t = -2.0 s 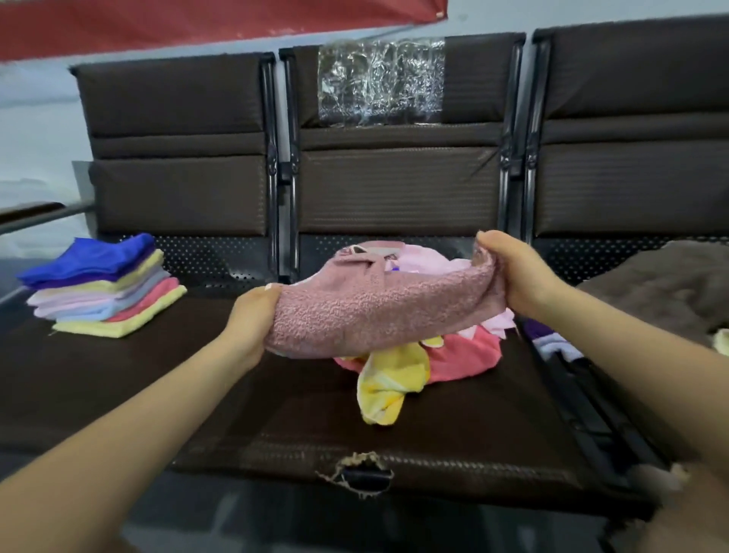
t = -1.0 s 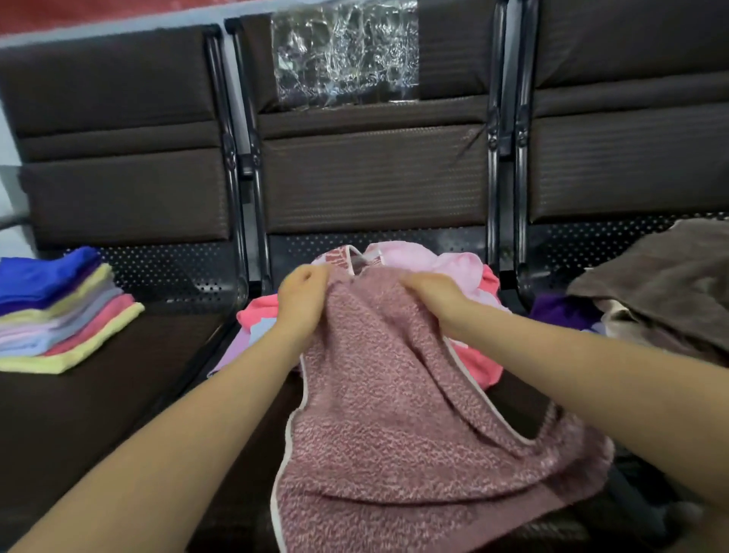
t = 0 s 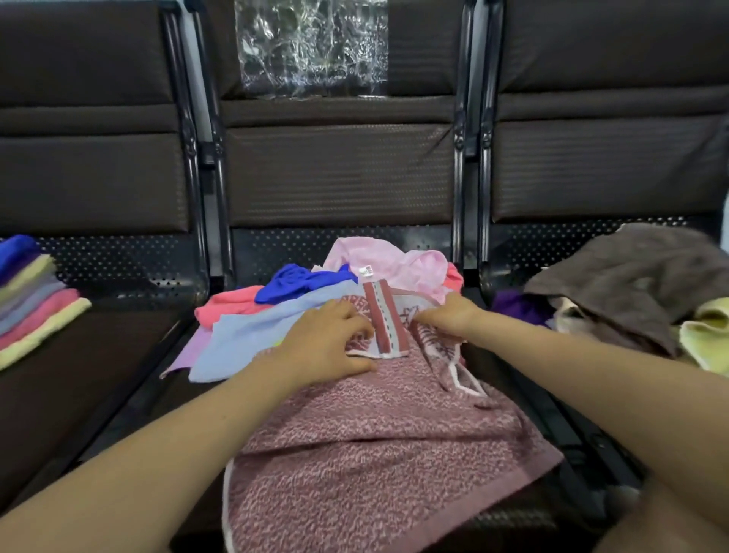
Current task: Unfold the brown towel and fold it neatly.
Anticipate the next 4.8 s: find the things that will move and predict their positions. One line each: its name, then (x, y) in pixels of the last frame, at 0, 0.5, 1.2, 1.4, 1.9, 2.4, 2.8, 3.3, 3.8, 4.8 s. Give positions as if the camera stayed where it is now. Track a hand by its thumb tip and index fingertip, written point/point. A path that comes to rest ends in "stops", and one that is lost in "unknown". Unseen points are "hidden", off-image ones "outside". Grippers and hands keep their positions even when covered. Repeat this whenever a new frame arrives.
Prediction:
pinkish-brown towel with leaf border: (376, 428) (350, 383) (360, 416) (360, 416) (349, 397) (350, 352) (362, 348) (339, 358) (342, 354) (374, 417)
left hand: (378, 356)/(373, 327) (235, 247)/(251, 253) (312, 295)/(325, 289) (358, 362)/(364, 370) (335, 418)/(330, 431) (366, 358)/(345, 354) (347, 325)/(359, 341) (320, 336)/(303, 342) (267, 337)/(275, 335) (304, 428)/(303, 430)
right hand: (412, 315)/(424, 315) (417, 239)/(427, 253) (393, 328)/(391, 343) (406, 393)/(425, 411) (391, 432)/(396, 435) (354, 313)/(356, 330) (363, 299)/(361, 316) (408, 312)/(432, 322) (402, 315)/(405, 320) (461, 397)/(447, 400)

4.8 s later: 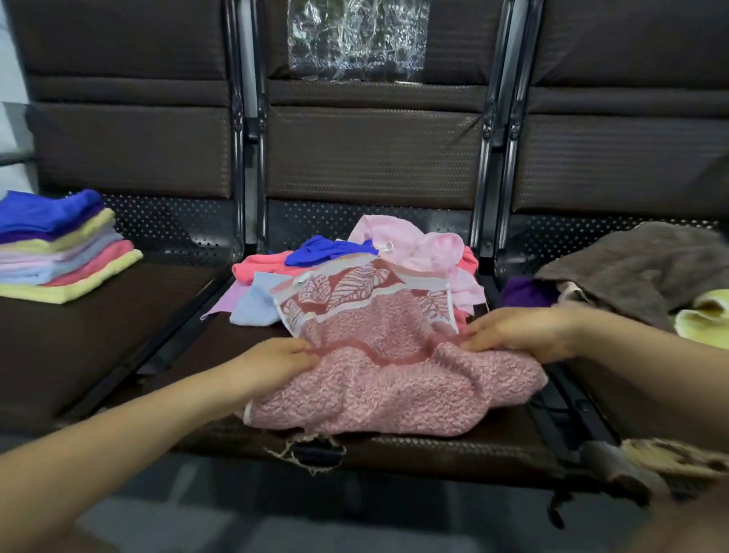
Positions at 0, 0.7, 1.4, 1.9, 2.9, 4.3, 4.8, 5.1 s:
pinkish-brown towel with leaf border: (382, 365) (368, 298) (365, 324) (368, 315) (346, 209) (341, 334) (344, 335) (336, 338)
left hand: (322, 361)/(320, 367) (288, 238)/(287, 250) (296, 274)/(292, 280) (288, 258)/(287, 255) outside (262, 331)/(256, 320) (224, 382)/(224, 349) (268, 385)/(269, 364)
right hand: (460, 352)/(447, 356) (444, 218)/(441, 226) (427, 280)/(443, 283) (438, 257)/(460, 264) outside (434, 348)/(444, 346) (472, 391)/(461, 362) (399, 405)/(395, 374)

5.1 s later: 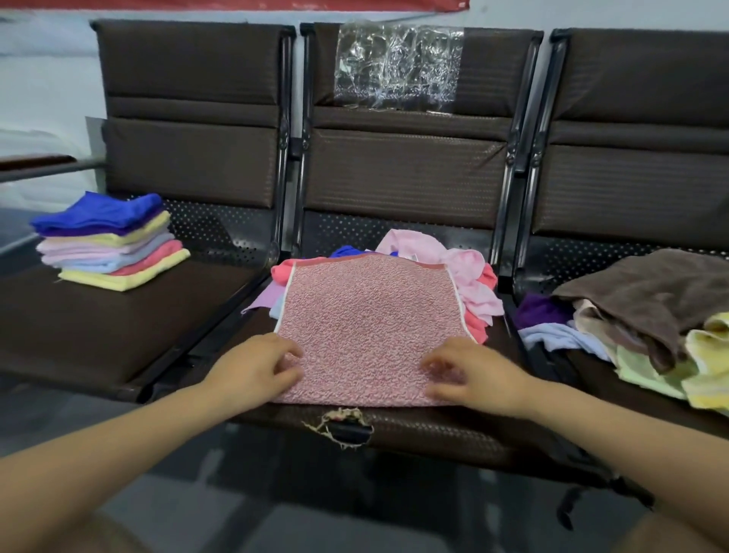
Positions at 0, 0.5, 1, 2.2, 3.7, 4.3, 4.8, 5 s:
pinkish-brown towel with leaf border: (367, 333) (367, 303) (382, 303) (384, 321) (380, 324) (400, 315) (381, 323) (380, 317)
left hand: (308, 368)/(307, 351) (359, 340)/(348, 341) (345, 327)/(315, 325) (319, 265)/(319, 261) (314, 299)/(315, 304) (316, 301)/(323, 302) (360, 289)/(365, 300) (357, 284)/(367, 286)
right hand: (422, 392)/(419, 367) (386, 354)/(393, 348) (457, 296)/(471, 311) (457, 274)/(458, 273) (443, 318)/(442, 321) (470, 250)/(463, 259) (410, 299)/(405, 294) (411, 302)/(421, 293)

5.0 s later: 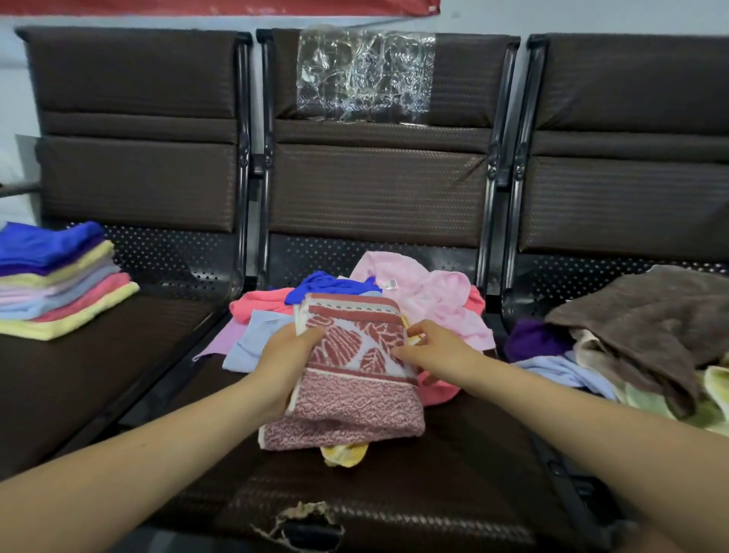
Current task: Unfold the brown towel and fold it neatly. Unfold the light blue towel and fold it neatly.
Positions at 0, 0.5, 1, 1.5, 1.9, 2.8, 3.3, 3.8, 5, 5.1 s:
pinkish-brown towel with leaf border: (351, 374) (329, 386) (299, 330) (168, 315) (149, 308) stops
light blue towel: (257, 339) (257, 339) (257, 339) (257, 339) (257, 339) (257, 339) (339, 315) (295, 352) (434, 361) (472, 362)
left hand: (324, 330)/(336, 332) (296, 365)/(304, 362) (266, 320)/(281, 327) (120, 323)/(120, 316) (116, 316)/(107, 316) (330, 307)/(335, 315) (326, 316)/(313, 329) (323, 275)/(322, 313) (404, 328)/(402, 294) (433, 301)/(420, 259)
right hand: (388, 349)/(401, 334) (356, 368)/(367, 363) (316, 313)/(309, 312) (187, 293)/(214, 294) (155, 319)/(186, 306) (423, 308)/(417, 316) (376, 327)/(375, 323) (349, 319)/(335, 324) (454, 187)/(439, 223) (485, 153)/(453, 191)

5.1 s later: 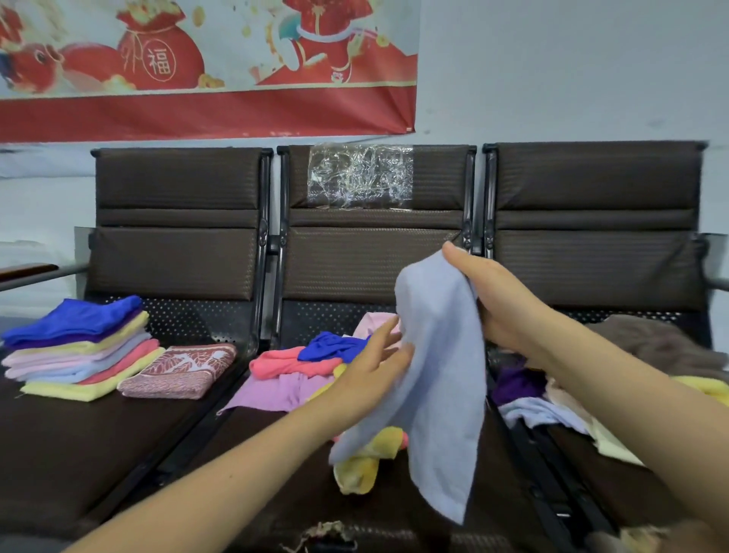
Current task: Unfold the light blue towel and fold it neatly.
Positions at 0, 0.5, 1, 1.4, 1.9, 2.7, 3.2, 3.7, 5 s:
light blue towel: (436, 376) (504, 400) (399, 402) (375, 403) (375, 424) (372, 409) (370, 430) (377, 468) (370, 450)
left hand: (415, 343)/(406, 314) (392, 312)/(389, 327) (322, 317)/(332, 328) (322, 315)/(329, 316) (347, 359)/(348, 357) (342, 403)/(341, 416) (306, 435)/(303, 446) (309, 432)/(305, 451) (331, 424)/(310, 405)
right hand: (439, 246)/(421, 269) (498, 220)/(477, 254) (442, 334)/(451, 341) (435, 329)/(432, 335) (390, 378)/(399, 384) (405, 418)/(414, 427) (440, 419)/(455, 441) (443, 436)/(444, 461) (415, 403)/(413, 404)

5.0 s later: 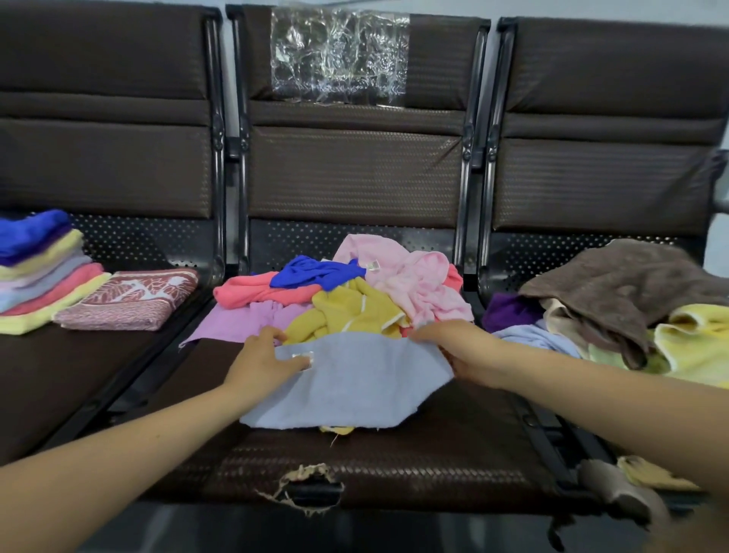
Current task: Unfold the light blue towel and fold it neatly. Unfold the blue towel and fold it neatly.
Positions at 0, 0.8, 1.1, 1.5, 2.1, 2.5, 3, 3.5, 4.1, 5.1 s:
light blue towel: (353, 382) (299, 390) (304, 384) (302, 388) (318, 321) (317, 304) (270, 327) (148, 278) (125, 296) (125, 296)
left hand: (309, 357)/(285, 338) (269, 359)/(270, 369) (274, 343)/(281, 342) (272, 368)/(273, 353) (265, 298)/(302, 336) (253, 276)/(310, 319) (228, 305)/(238, 309) (98, 259)/(99, 260) (186, 282)/(192, 288) (293, 263)/(286, 271)
right hand: (406, 335)/(403, 335) (320, 324)/(322, 338) (336, 355)/(353, 373) (315, 352)/(345, 366) (320, 269)/(304, 285) (311, 242)/(296, 256) (272, 310)/(273, 309) (160, 267)/(153, 266) (264, 303)/(253, 310) (352, 255)/(349, 263)

